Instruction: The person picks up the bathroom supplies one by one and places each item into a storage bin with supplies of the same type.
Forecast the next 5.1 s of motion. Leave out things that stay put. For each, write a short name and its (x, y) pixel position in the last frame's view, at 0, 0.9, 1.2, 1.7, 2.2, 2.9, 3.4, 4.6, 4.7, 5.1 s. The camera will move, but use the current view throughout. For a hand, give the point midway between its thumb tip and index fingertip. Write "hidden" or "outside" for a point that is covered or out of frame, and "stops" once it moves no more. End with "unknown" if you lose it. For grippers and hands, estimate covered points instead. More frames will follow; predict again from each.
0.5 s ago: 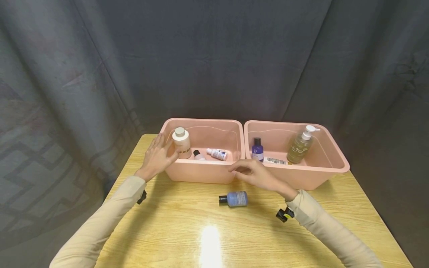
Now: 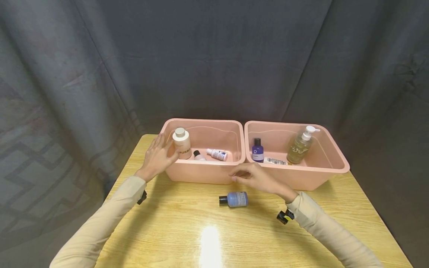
right hand: (233, 179) (234, 183) (234, 184) (235, 185) (235, 190) (236, 197) (236, 200) (235, 203) (234, 202) (233, 195)

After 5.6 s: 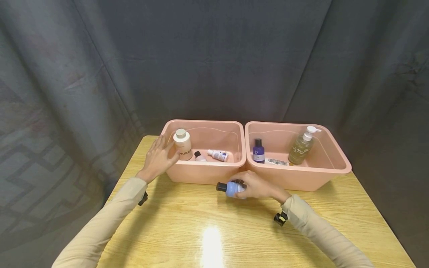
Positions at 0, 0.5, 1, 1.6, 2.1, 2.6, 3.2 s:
light blue bottle with black cap: (232, 189) (231, 184) (231, 183) (228, 178) (226, 172) (225, 161) (224, 151)
right hand: (233, 190) (233, 185) (232, 184) (230, 180) (228, 172) (229, 160) (228, 149)

